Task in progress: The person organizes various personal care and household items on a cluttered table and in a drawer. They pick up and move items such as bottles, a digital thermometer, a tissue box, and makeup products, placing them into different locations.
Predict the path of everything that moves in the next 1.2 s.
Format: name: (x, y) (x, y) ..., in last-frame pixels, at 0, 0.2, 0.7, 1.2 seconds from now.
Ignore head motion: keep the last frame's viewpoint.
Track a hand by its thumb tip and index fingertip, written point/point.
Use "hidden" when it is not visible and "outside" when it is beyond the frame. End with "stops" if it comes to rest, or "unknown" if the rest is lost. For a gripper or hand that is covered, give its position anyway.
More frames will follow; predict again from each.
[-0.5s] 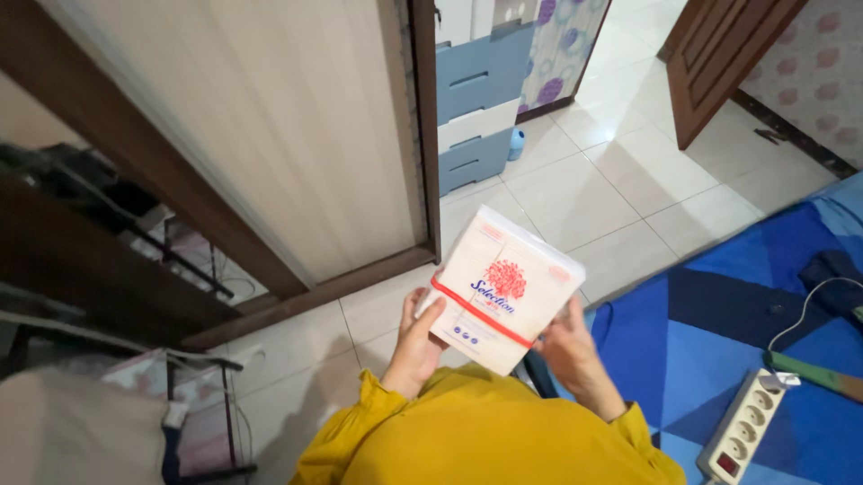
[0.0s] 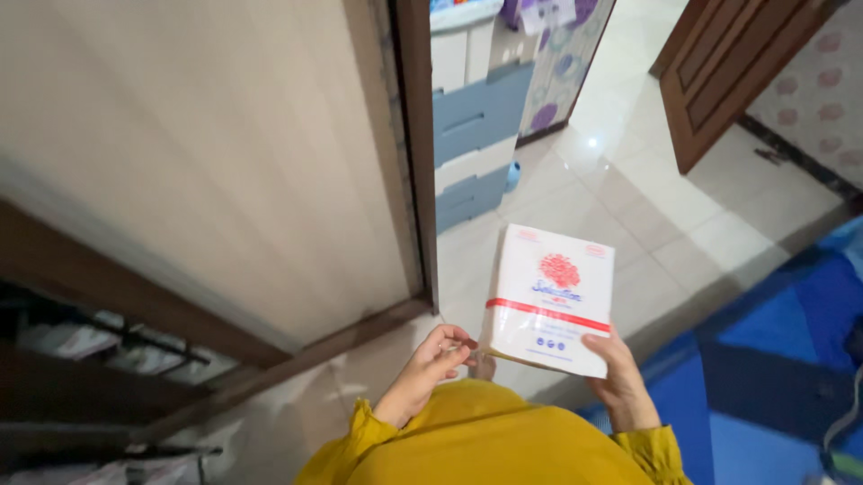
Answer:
white Selection facial cotton pack: (550, 299) (564, 265) (559, 209) (520, 127)
left hand: (462, 349)/(464, 342) (454, 306)/(458, 305) (446, 260)/(451, 263) (443, 221)/(442, 215)
right hand: (586, 334)/(578, 304) (598, 305)/(591, 275) (598, 247)/(588, 228) (567, 142)/(554, 132)

